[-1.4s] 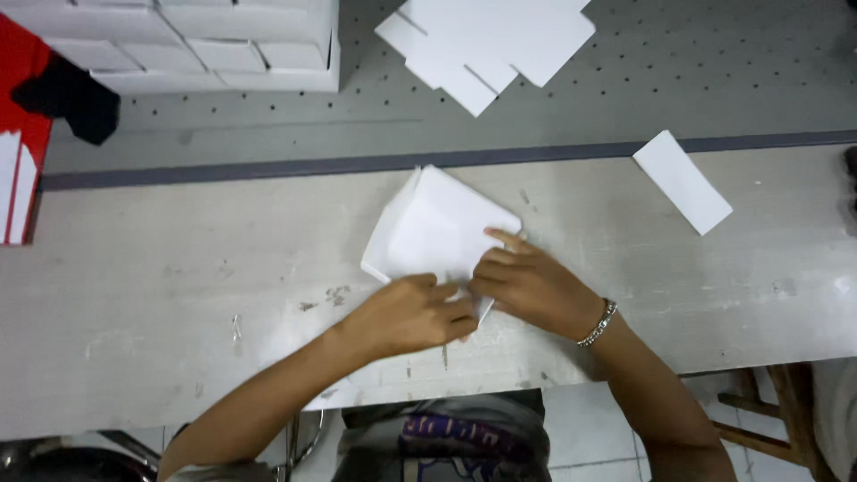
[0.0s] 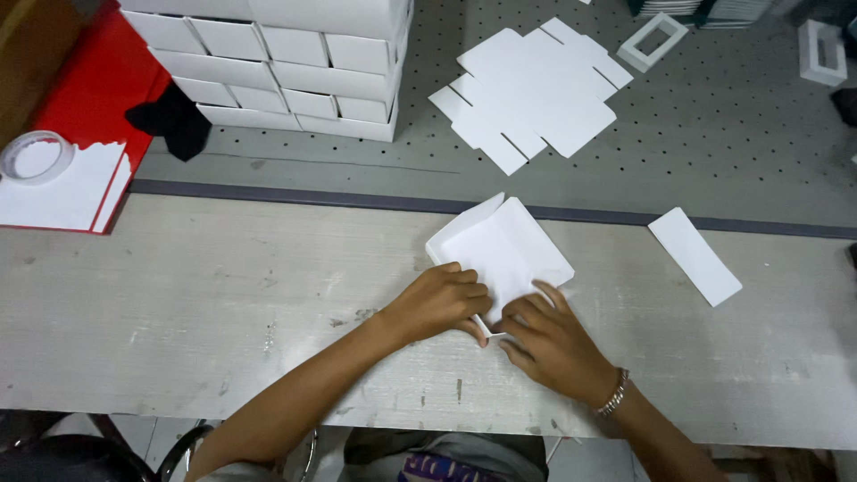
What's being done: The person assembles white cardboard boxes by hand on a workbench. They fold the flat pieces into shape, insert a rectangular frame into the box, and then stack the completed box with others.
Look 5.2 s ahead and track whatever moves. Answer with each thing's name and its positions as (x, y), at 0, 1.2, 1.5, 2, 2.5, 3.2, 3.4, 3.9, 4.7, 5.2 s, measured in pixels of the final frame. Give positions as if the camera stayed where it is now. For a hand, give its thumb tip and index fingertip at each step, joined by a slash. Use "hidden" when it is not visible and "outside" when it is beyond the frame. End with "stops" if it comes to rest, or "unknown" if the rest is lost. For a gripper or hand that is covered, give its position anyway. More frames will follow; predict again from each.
white cardboard box: (499, 261) (491, 266) (475, 250) (469, 256) (482, 255) (480, 245) (485, 244) (496, 257) (510, 295) (475, 267)
left hand: (488, 348)/(470, 312) (447, 320)/(434, 274) (477, 339)/(474, 319) (433, 312)/(452, 300) (452, 302)/(462, 314) (481, 343)/(477, 316) (488, 348)/(483, 311) (469, 290)/(467, 296) (480, 350)/(477, 350) (447, 277)/(447, 269)
right hand: (501, 344)/(497, 332) (511, 337)/(511, 331) (510, 307)/(498, 296) (478, 334)/(472, 324) (476, 348)/(487, 328) (474, 328)/(489, 310) (474, 323)/(489, 305) (497, 339)/(508, 327) (570, 266)/(545, 260) (564, 278)/(529, 259)

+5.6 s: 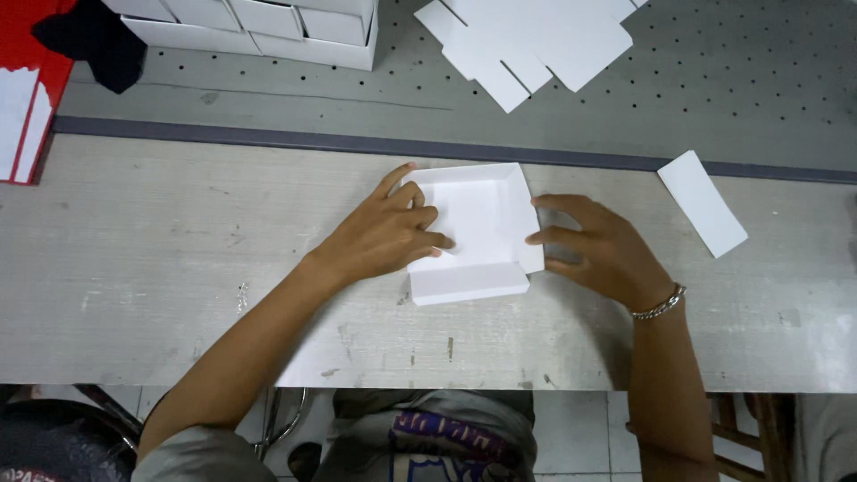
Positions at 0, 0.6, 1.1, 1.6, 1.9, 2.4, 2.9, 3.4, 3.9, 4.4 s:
white cardboard box: (470, 230) (473, 233) (474, 249) (473, 242) (474, 241) (473, 237) stops
left hand: (440, 253)/(441, 244) (438, 263)/(440, 254) (449, 247)/(448, 241) (445, 237)/(440, 233) (441, 234)/(456, 234) (442, 233)/(458, 233) (440, 231)/(456, 231) (442, 230)/(456, 228) (446, 229)/(460, 227) (405, 243)/(456, 228)
right hand: (542, 257)/(533, 242) (550, 254)/(542, 237) (489, 252)/(500, 253) (488, 245)/(497, 245) (486, 243)/(494, 243) (483, 241)/(489, 239) (483, 239)/(487, 239) (481, 235)/(486, 236) (482, 235)/(486, 236) (513, 328)/(488, 239)

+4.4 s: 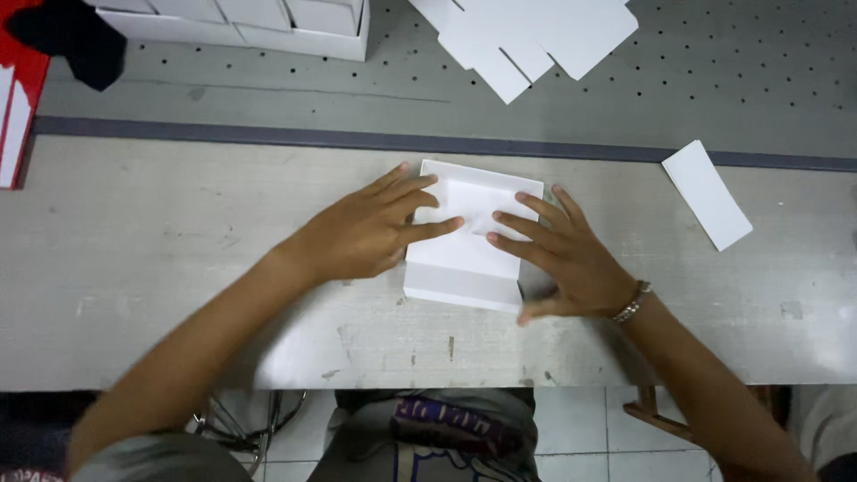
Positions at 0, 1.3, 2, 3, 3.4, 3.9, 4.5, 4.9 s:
white cardboard box: (473, 232) (482, 203) (483, 199) (456, 217) (467, 205) (461, 202) (460, 214) (494, 224)
left hand: (404, 242)/(455, 227) (438, 243)/(446, 218) (450, 228)/(444, 212) (445, 252)/(444, 257) (451, 241)/(449, 234) (448, 246)/(443, 228) (443, 252)/(447, 241) (463, 300)/(460, 271)
right hand: (514, 328)/(489, 238) (503, 236)/(518, 219) (491, 237)/(500, 229) (483, 272)/(474, 261) (484, 271)/(482, 262) (477, 271)/(475, 257) (479, 263)/(481, 249) (466, 280)/(470, 265)

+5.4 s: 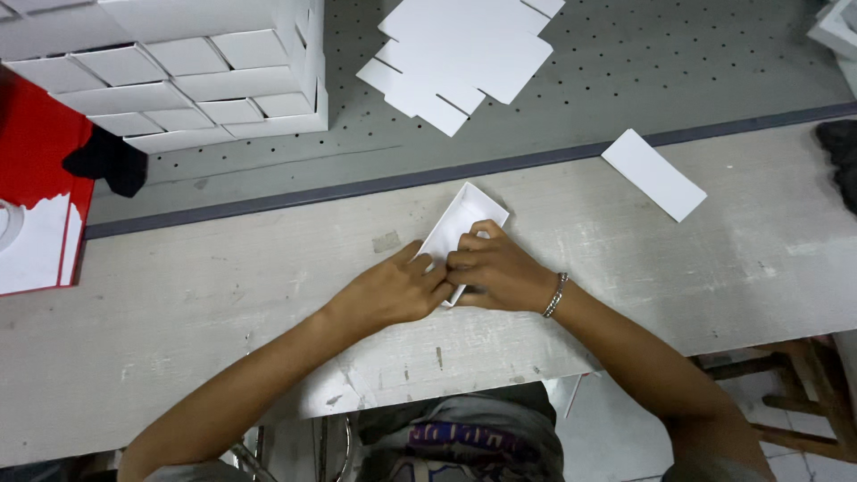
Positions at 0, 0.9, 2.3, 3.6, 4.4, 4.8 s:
white cardboard box: (459, 241) (457, 236) (444, 232) (437, 230) (437, 239) (449, 242)
white rectangular card: (653, 175) (653, 175) (653, 175) (660, 125) (485, 226) (463, 239)
left hand: (440, 290)/(441, 285) (457, 327)/(442, 295) (429, 280)/(406, 268) (408, 275)/(398, 203) (413, 296)/(401, 219) (428, 302)/(415, 224)
right hand: (448, 301)/(452, 287) (452, 296)/(458, 277) (484, 222)/(473, 175) (686, 129)/(697, 127) (508, 208)/(510, 193) (484, 216)/(495, 199)

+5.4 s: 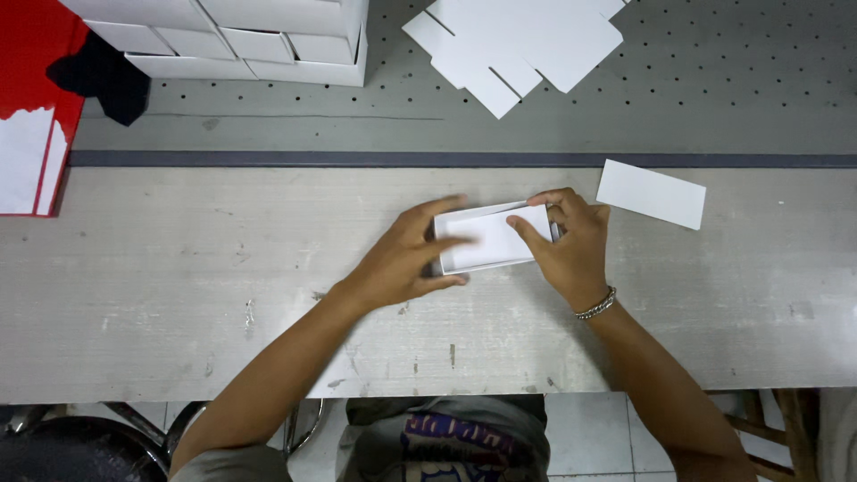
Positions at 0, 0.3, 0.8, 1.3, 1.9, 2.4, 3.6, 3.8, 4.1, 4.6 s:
white cardboard box: (493, 238) (496, 235) (470, 244) (475, 243) (470, 238) (473, 215) (469, 220) (472, 219) (474, 226) (472, 233)
white rectangular card: (495, 237) (495, 236) (471, 245) (473, 246) (469, 237) (467, 213) (461, 227) (464, 230) (470, 235) (479, 242)
small stack of white cards: (651, 194) (651, 194) (701, 205) (697, 199) stops
white rectangular frame insert: hidden hidden hidden hidden outside outside (474, 189) (467, 191) (465, 202) (473, 190)
left hand: (464, 286)/(471, 244) (474, 275)/(466, 265) (455, 288)/(431, 272) (459, 295)/(444, 269) (456, 277)/(446, 245) (450, 261)/(440, 234) (447, 258)/(433, 201) (448, 258)/(427, 196) (429, 267)/(410, 174) (434, 249)/(424, 222)
right hand: (513, 217)/(530, 204) (511, 214)/(526, 210) (634, 252)/(645, 200) (501, 301)/(502, 260) (531, 247)/(530, 234) outside (536, 240)/(523, 222) (533, 245)/(524, 198) (524, 251)/(520, 188) (579, 245)/(570, 158)

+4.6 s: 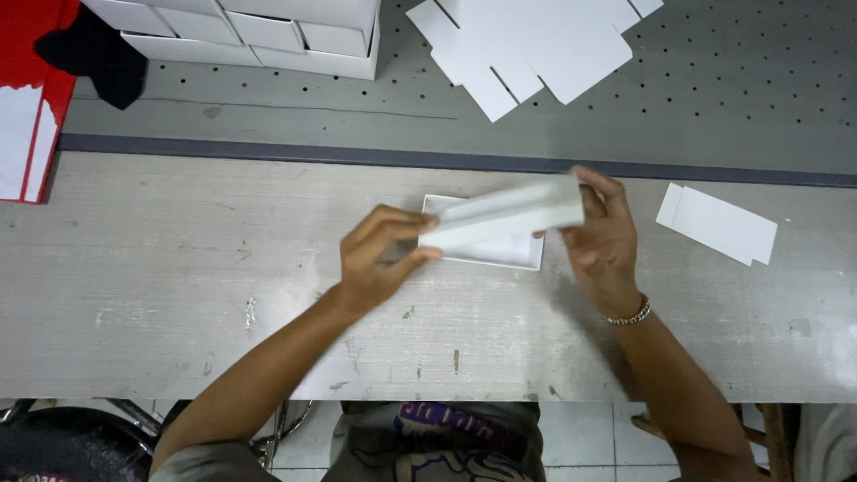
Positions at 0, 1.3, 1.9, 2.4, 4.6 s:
white cardboard box: (482, 241) (489, 240) (500, 240) (498, 238) hidden
white rectangular frame insert: (502, 214) (489, 226) (501, 230) (515, 236) hidden
left hand: (443, 255)/(434, 228) (442, 246)/(452, 212) (441, 248)/(449, 227) (472, 250)/(449, 223) (391, 182)/(363, 218)
right hand: (593, 262)/(587, 169) (530, 262)/(523, 216) (524, 264)/(520, 235) (522, 281)/(520, 221) unknown

